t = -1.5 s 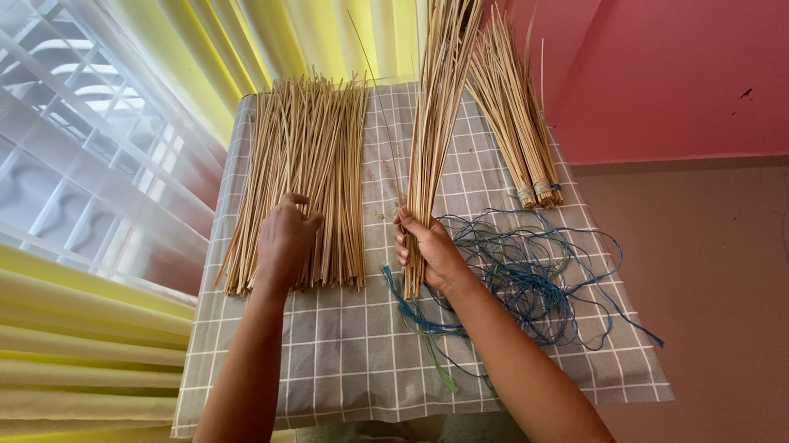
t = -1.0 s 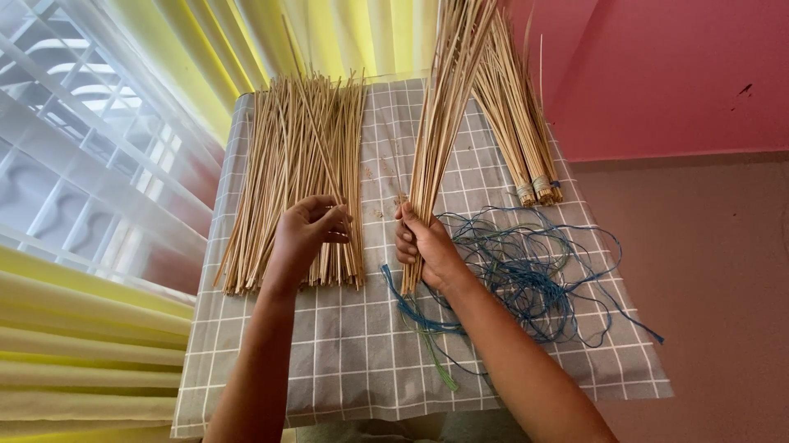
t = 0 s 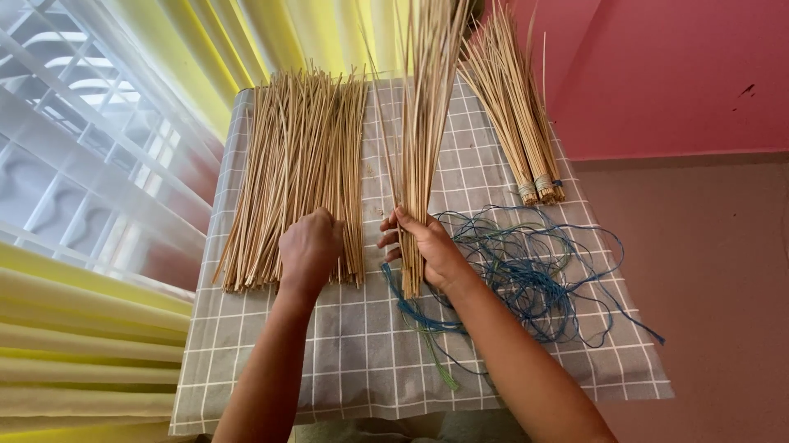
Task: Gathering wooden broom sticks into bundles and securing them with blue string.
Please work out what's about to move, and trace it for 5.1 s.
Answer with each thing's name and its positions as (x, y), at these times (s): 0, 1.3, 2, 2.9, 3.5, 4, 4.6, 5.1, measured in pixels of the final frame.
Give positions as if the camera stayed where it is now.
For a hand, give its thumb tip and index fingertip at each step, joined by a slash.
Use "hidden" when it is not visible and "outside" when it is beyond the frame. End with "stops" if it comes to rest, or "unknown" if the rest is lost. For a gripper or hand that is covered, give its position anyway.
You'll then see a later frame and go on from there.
bundle of wooden broom sticks: (420, 145) (415, 145) (423, 147) (396, 158) (399, 168) (396, 174) (428, 151) (416, 142)
left hand: (342, 220)/(329, 229) (361, 232)/(347, 238) (336, 231)/(326, 240) (385, 251)/(385, 260) (397, 209)/(406, 218) (390, 191)/(399, 201) (345, 179)/(356, 184) (387, 187)/(385, 175)
right hand: (402, 211)/(392, 222) (397, 211)/(391, 228) (399, 212)/(392, 224) (386, 220)/(380, 233) (397, 214)/(389, 228) (400, 215)/(394, 232) (408, 210)/(397, 215) (402, 207)/(383, 221)

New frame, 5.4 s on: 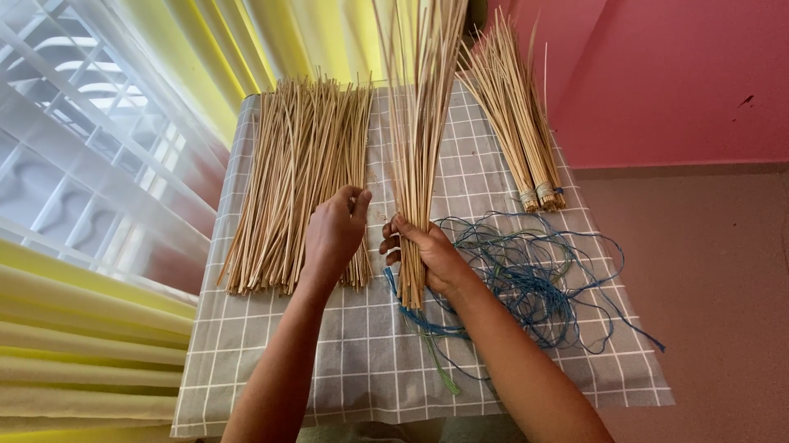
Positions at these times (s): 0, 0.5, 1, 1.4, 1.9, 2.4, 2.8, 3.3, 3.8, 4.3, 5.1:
bundle of wooden broom sticks: (417, 154) (435, 155) (437, 152) (433, 153) (427, 153) (430, 153) (441, 153) (421, 154) (430, 153) (438, 156) (426, 155)
left hand: (366, 197)/(366, 203) (355, 233)/(342, 246) (349, 217)/(346, 240) (393, 231)/(388, 238) (357, 230)/(352, 246) (335, 233)/(330, 244) (347, 224)/(344, 233) (369, 232)/(356, 241) (348, 232)/(337, 245) (324, 222)/(320, 234) (351, 241)/(342, 252)

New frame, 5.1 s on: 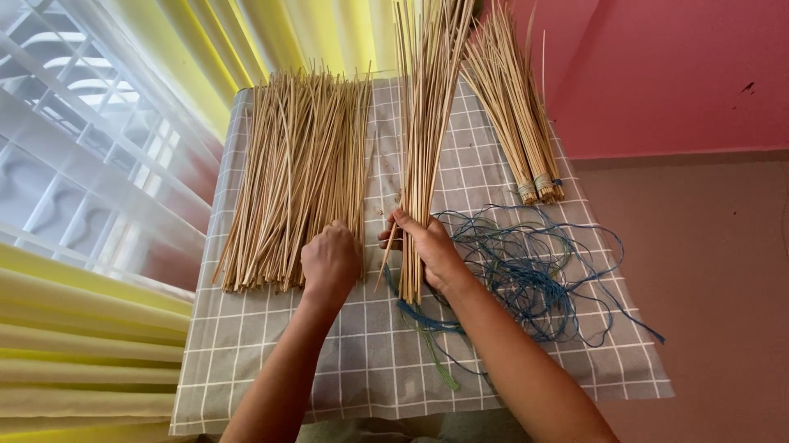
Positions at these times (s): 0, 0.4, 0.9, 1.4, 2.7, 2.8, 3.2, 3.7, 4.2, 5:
bundle of wooden broom sticks: (423, 148) (440, 148) (433, 148) (436, 146) (443, 146) (441, 147) (436, 148) (420, 150) (403, 152) (405, 152)
left hand: (348, 236)/(340, 247) (370, 236)/(362, 240) (364, 229)/(355, 236) (360, 240)/(350, 249) (391, 228)/(389, 231) (393, 231)/(392, 235) (355, 225)/(347, 231) (382, 205)/(386, 203) (388, 204)/(383, 198) (379, 197)/(383, 204)
right hand: (397, 211)/(390, 220) (406, 203)/(396, 214) (401, 208)/(394, 220) (404, 205)/(393, 221) (406, 204)/(394, 207) (402, 206)/(394, 213) (402, 210)/(397, 218) (394, 214)/(385, 219) (385, 224)/(383, 230) (387, 219)/(374, 223)

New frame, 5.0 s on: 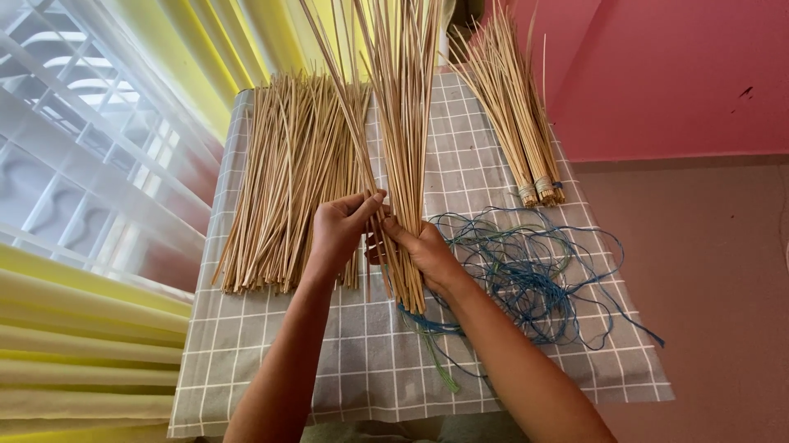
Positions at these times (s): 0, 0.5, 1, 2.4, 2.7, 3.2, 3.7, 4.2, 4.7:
bundle of wooden broom sticks: (406, 153) (417, 149) (407, 148) (438, 146) (409, 150) (335, 115) (329, 112) (359, 123) (365, 123)
left hand: (379, 197)/(383, 204) (363, 187)/(369, 184) (374, 195)/(375, 190) (303, 185)/(292, 193) (359, 163)/(358, 155) (370, 123)/(360, 157) (381, 132)/(368, 172) (403, 150)/(397, 169) (394, 149)/(391, 169)
right hand: (387, 220)/(374, 224) (391, 218)/(381, 227) (382, 226)/(382, 228) (403, 208)/(395, 225) (390, 215)/(385, 237) (364, 246)/(369, 212) (365, 226)/(368, 224) (387, 238)/(399, 200) (366, 244)/(388, 243)

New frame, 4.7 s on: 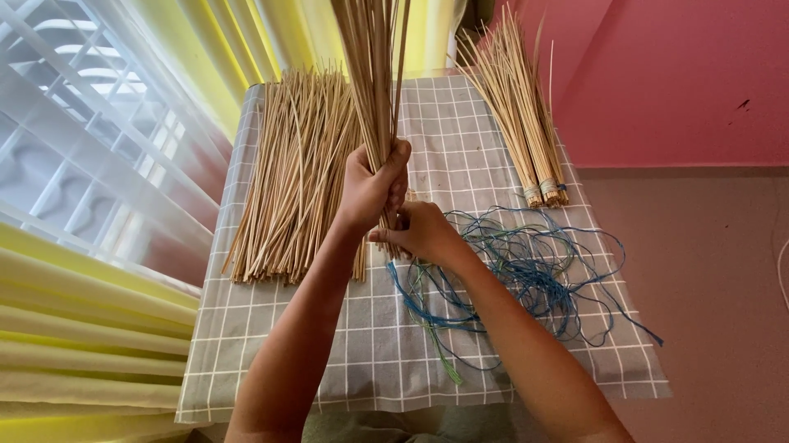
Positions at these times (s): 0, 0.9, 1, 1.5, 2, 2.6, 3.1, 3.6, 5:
bundle of wooden broom sticks: (377, 121) (394, 123) (398, 126) (382, 127) (396, 130) (238, 138) (232, 202) (253, 191) (244, 341)
left hand: (406, 146)/(402, 165) (431, 153)/(412, 182) (432, 164)/(415, 189) (424, 151)/(406, 187) (430, 166)/(414, 195) (314, 146)/(307, 187) (295, 199)/(308, 233) (413, 300)/(448, 280) (396, 307)/(389, 311)
right hand: (373, 240)/(394, 240) (371, 223)/(376, 219) (372, 227)/(376, 221) (374, 220)/(381, 214) (372, 222)/(376, 209) (369, 246)/(380, 240) (391, 290)/(402, 297) (428, 318)/(419, 318) (438, 253)/(401, 260)

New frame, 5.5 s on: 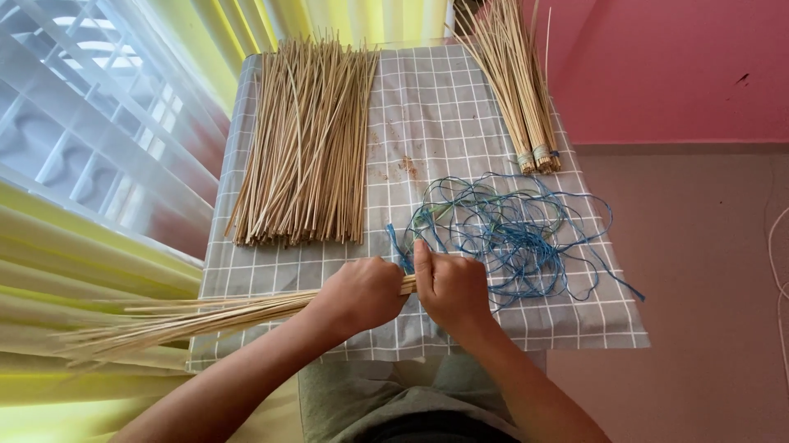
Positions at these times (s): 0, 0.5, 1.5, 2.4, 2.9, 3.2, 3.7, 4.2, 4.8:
bundle of wooden broom sticks: (247, 311) (225, 320) (218, 326) (280, 253) (242, 261) (198, 274) (143, 296) (157, 301) (216, 289)
single strand of blue string: hidden hidden (492, 183) (463, 173) (474, 114) (474, 126) (458, 164) (478, 188) (488, 213)
left hand: (400, 290)/(388, 294) (379, 296)/(354, 300) (368, 299)/(353, 303) (408, 189)/(402, 194) (365, 198)/(358, 207) (316, 210)/(309, 212) (262, 219)/(265, 222) (284, 222)/(280, 227) (348, 239)/(338, 247)
right hand: (418, 247)/(425, 276) (515, 203)/(506, 214) (490, 186)/(497, 183) (440, 164)/(436, 163) (568, 51)/(574, 57) (636, 50)/(639, 58) (650, 115)/(652, 120) (671, 159)/(672, 163) (608, 173)/(616, 156)

